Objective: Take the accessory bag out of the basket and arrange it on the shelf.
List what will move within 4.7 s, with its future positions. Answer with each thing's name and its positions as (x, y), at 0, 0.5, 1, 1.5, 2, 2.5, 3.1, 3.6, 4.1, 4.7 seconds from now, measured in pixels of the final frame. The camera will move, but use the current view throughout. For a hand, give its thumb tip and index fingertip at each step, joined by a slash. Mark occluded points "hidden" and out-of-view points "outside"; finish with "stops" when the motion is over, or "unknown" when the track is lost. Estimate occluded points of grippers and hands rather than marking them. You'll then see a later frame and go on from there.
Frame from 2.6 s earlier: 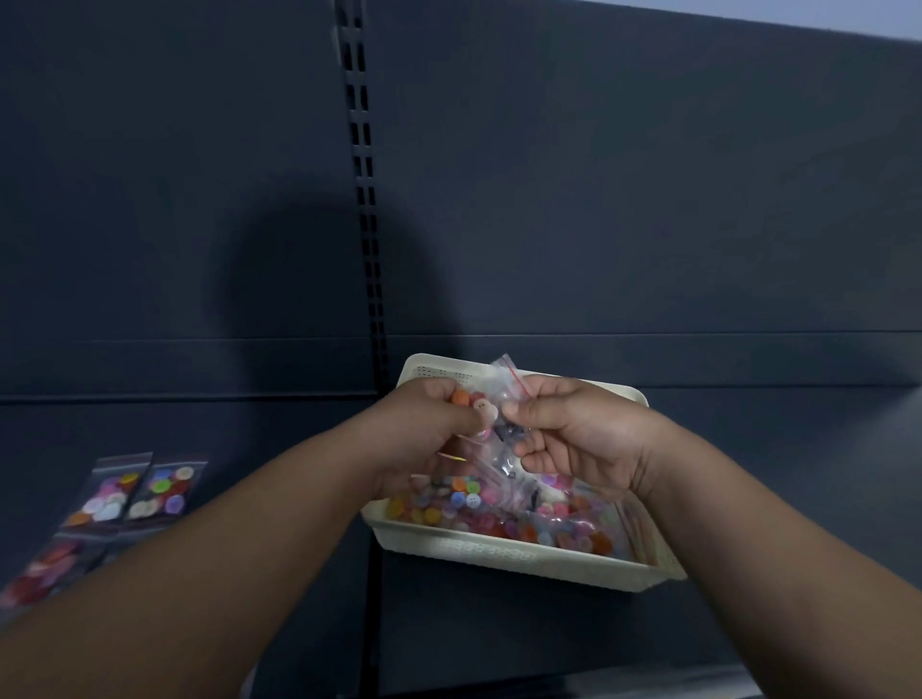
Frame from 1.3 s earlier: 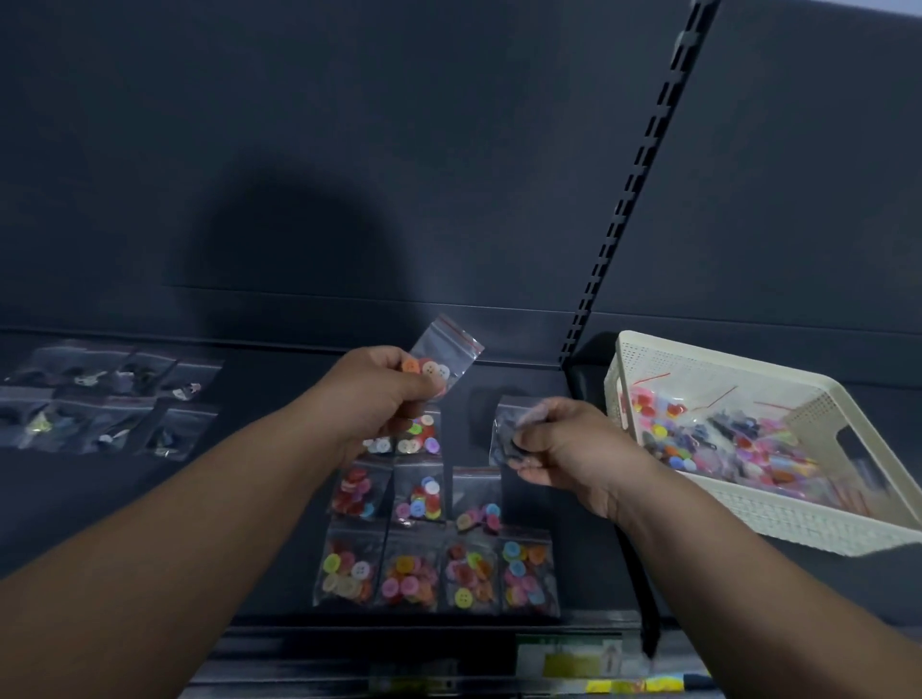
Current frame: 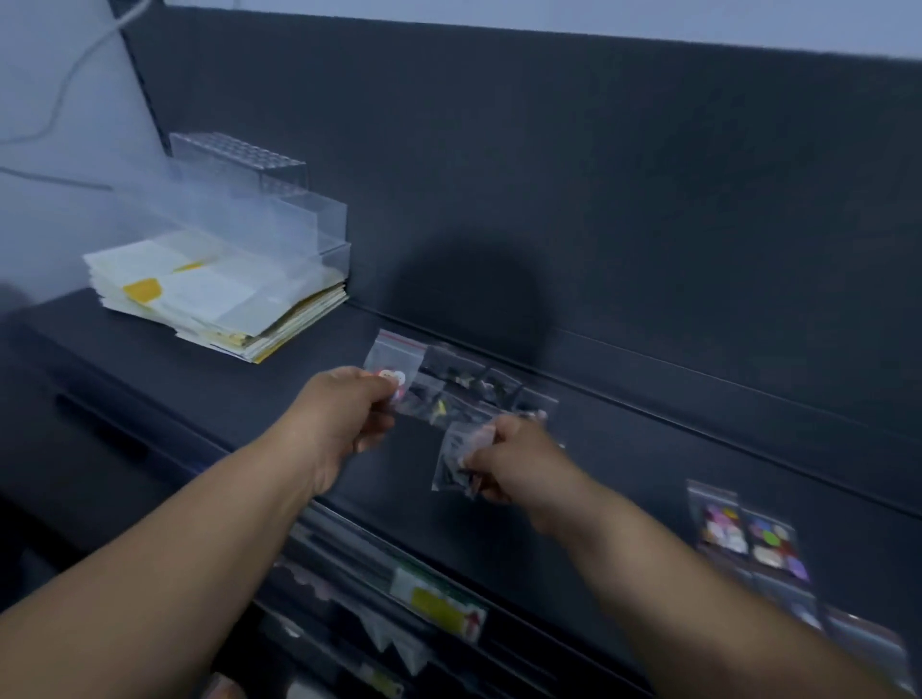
zip bag of colorful buttons: (392, 363) (379, 358) (409, 344) (367, 350) (366, 353) (441, 371) (868, 543) outside outside hidden
zip bag of dark metal accessories: (461, 455) (447, 411) (465, 415) (399, 420) (386, 433) (392, 443) stops
left hand: (401, 373)/(395, 382) (375, 364)/(369, 371) (411, 358)/(407, 360) (364, 361)/(358, 364) (360, 366)/(350, 368) (439, 402)/(426, 390) (778, 530)/(768, 518) outside/(921, 598) outside outside
right hand: (461, 457)/(471, 445) (448, 415)/(453, 399) (466, 414)/(474, 398) (398, 429)/(409, 391) (378, 451)/(377, 426) (430, 388)/(430, 395) (866, 554)/(898, 577) outside outside outside

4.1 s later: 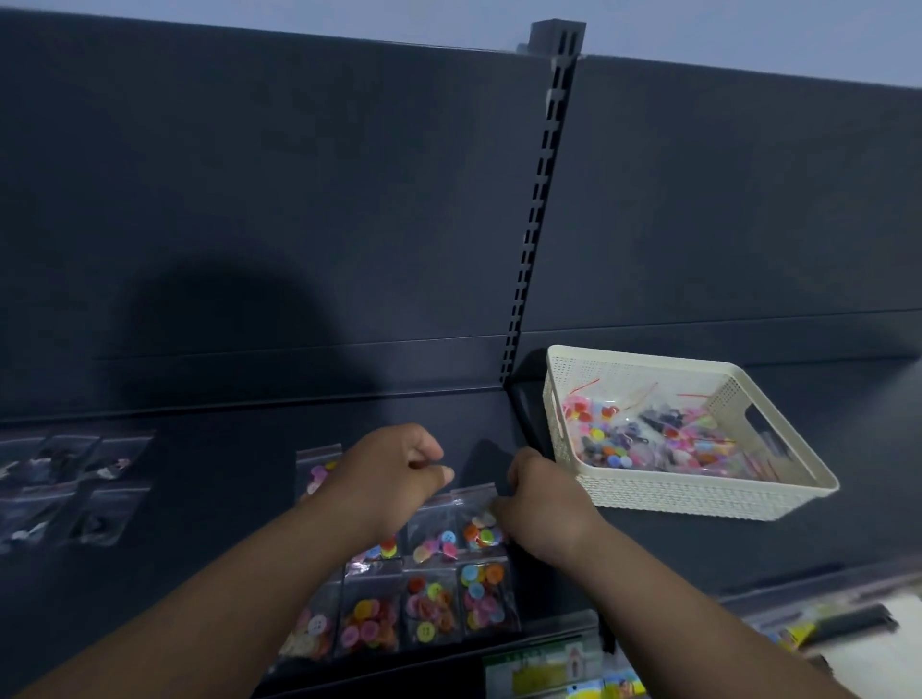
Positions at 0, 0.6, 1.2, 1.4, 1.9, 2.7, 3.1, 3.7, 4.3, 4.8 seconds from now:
zip bag of pink, red and green buttons: hidden hidden hidden hidden (685, 394) (506, 401) (365, 395) (405, 447) (406, 468) (410, 471)
zip bag of blue, yellow and pink buttons: hidden hidden (696, 448) (710, 408) (710, 406) (538, 409) (399, 423) (439, 454) (449, 454) (442, 440)
zip bag of small silver accessories: hidden hidden hidden hidden (646, 351) (443, 356) (296, 391) (329, 426) (355, 445) (360, 417)
left hand: (450, 463)/(447, 455) (633, 416)/(626, 397) (663, 452)/(662, 445) (665, 410)/(672, 409) (674, 379)/(662, 366) (490, 377)/(473, 380) (355, 387)/(364, 398) (344, 437)/(327, 449) (353, 464)/(343, 463) (386, 438)/(372, 442)
right hand: (499, 497)/(509, 484) (663, 433)/(654, 407) (673, 441)/(681, 434) (685, 402)/(695, 397) (664, 405)/(657, 385) (481, 405)/(495, 373) (382, 387)/(384, 394) (420, 436)/(417, 439) (405, 451)/(431, 445) (443, 433)/(440, 426)

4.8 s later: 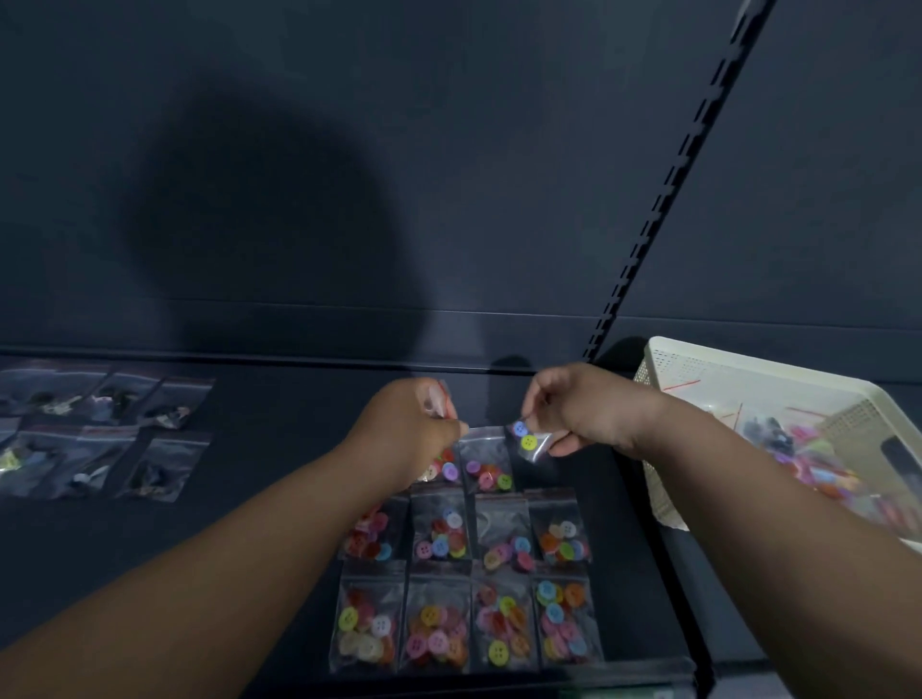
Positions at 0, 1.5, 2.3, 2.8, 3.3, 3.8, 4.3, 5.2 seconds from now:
zip bag of blue, yellow and pink buttons: (530, 440) (537, 423) (530, 457) stops
zip bag of small silver accessories: (436, 399) (455, 394) (429, 412) (431, 415) (467, 414) (436, 386) (212, 432) outside
left hand: (463, 426)/(449, 430) (493, 401)/(489, 431) (429, 407)/(441, 395) (434, 414)/(440, 404) (454, 433)/(447, 413) (429, 414)/(429, 402) (242, 437)/(231, 438) outside
right hand: (526, 427)/(524, 420) (534, 406)/(536, 415) (524, 443)/(527, 435) (534, 457)/(524, 464) (497, 393)/(498, 402) (435, 410)/(448, 397) (267, 426)/(271, 424) outside

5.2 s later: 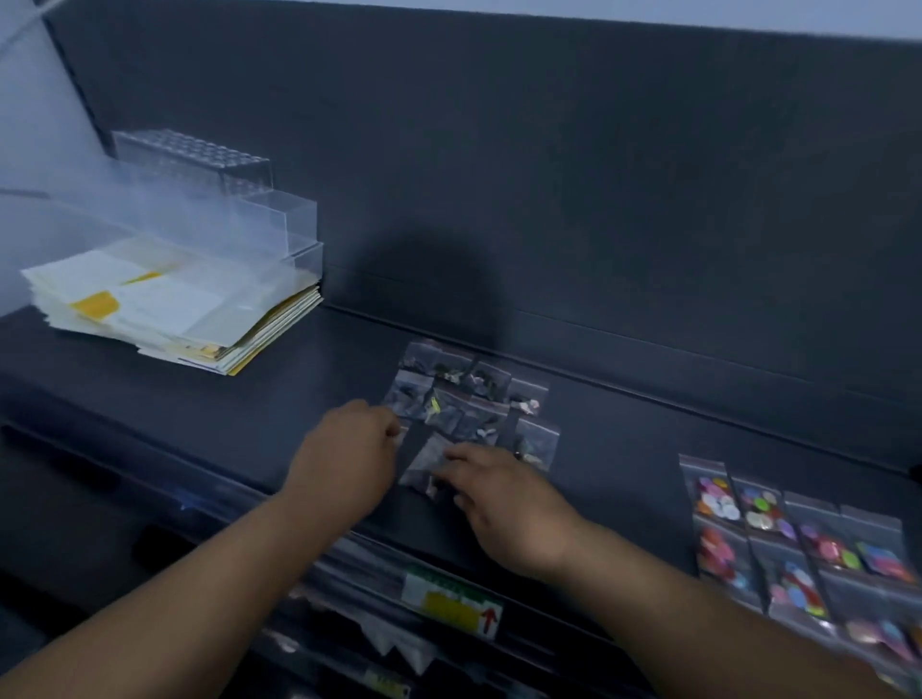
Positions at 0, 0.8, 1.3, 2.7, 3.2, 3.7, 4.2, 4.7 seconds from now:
left hand: (386, 433)/(392, 435) (388, 438)/(414, 425) (743, 536)/(736, 457) outside outside outside outside outside
right hand: (460, 487)/(426, 459) (465, 469)/(432, 432) (797, 568)/(791, 494) outside outside outside outside outside

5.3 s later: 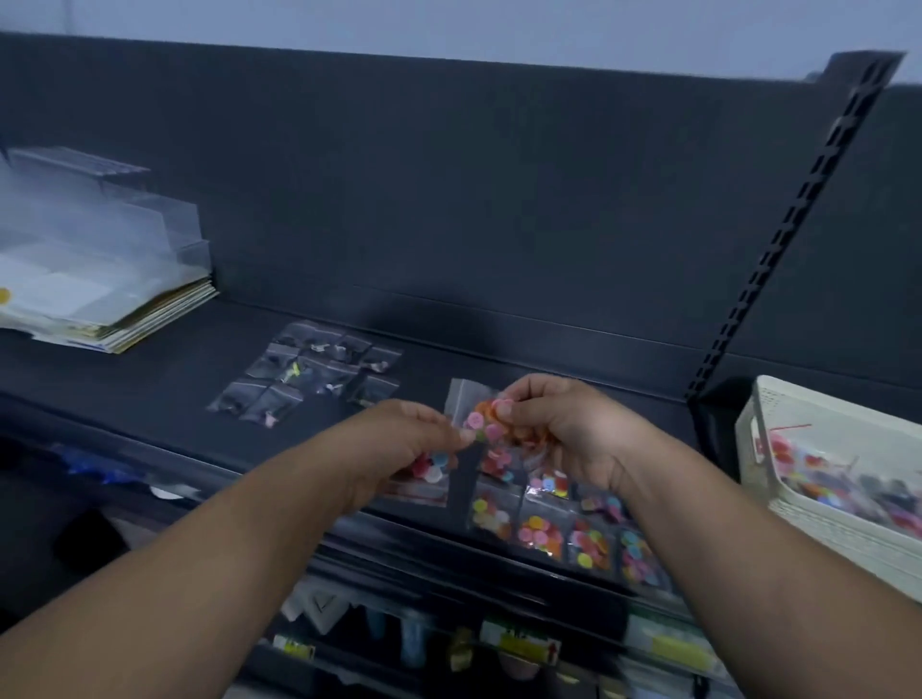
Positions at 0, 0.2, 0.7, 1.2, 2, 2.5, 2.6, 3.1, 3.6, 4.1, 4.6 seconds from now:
zip bag of pink and orange buttons: (477, 412) (456, 398) (523, 359) (516, 372) (520, 391) stops
zip bag of white and multicolored buttons: (424, 474) (396, 436) (457, 377) (474, 374) (528, 340) (565, 339) (564, 341) (554, 387) (553, 397) stops
zip bag of orange and mixed buttons: (536, 450) (513, 441) (560, 384) (546, 387) (562, 358) (597, 373) (597, 372) (594, 395) (601, 370) (598, 350) (596, 360)
left hand: (480, 434)/(470, 443) (441, 404)/(426, 406) (467, 361)/(469, 355) (475, 371)/(484, 357) (533, 352)/(532, 337) (558, 349)/(556, 348) (556, 350)/(554, 350) (513, 384)/(516, 383) (553, 350)/(544, 357) (584, 348)/(591, 343) (587, 350)/(585, 343)
right hand: (495, 416)/(501, 410) (476, 422)/(474, 406) (526, 365)/(526, 361) (530, 379)/(526, 372) (527, 340)/(528, 338) (565, 364)/(576, 345) (561, 354)/(572, 347) (572, 391)/(566, 389) (589, 357)/(577, 345) (597, 350)/(589, 340) (612, 369)/(605, 343)

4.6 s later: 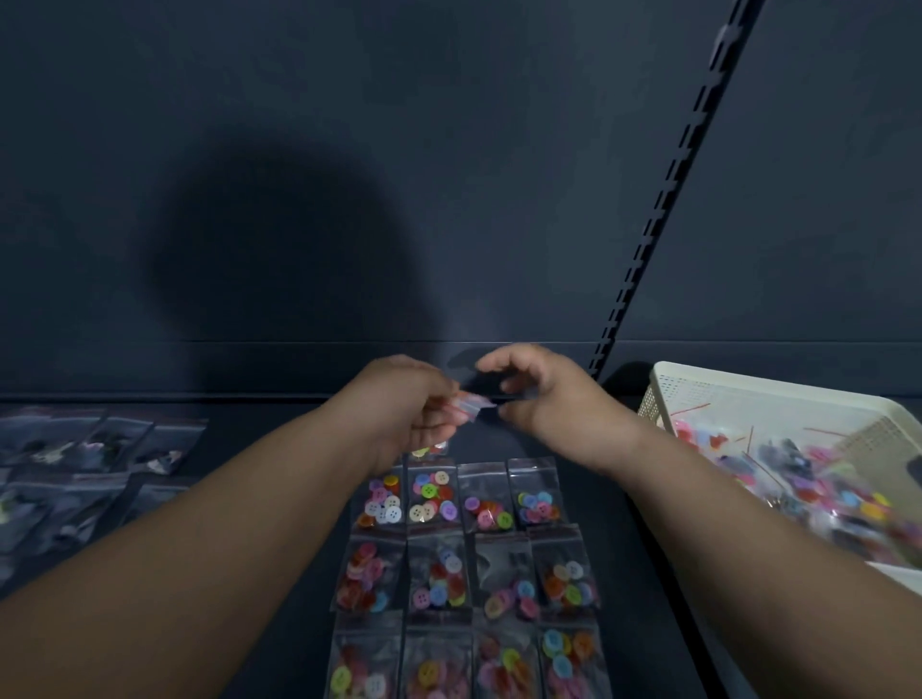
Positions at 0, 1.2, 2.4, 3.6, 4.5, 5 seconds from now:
zip bag of orange and mixed buttons: (470, 405) (475, 438) (484, 438) stops
zip bag of black and silver accessories: hidden hidden hidden (841, 399) (886, 409) (906, 379)
clear zip bag of small metal pieces: hidden hidden hidden hidden (822, 478) (812, 396)
left hand: (456, 387)/(452, 380) (418, 440)/(424, 434) (784, 493)/(766, 442) (781, 461)/(802, 468) (822, 463)/(826, 467) (805, 375)/(801, 365)
right hand: (493, 404)/(478, 374) (501, 424)/(508, 420) (859, 535)/(802, 464) (846, 432)/(863, 410) (888, 440)/(849, 409) (898, 374)/(847, 361)

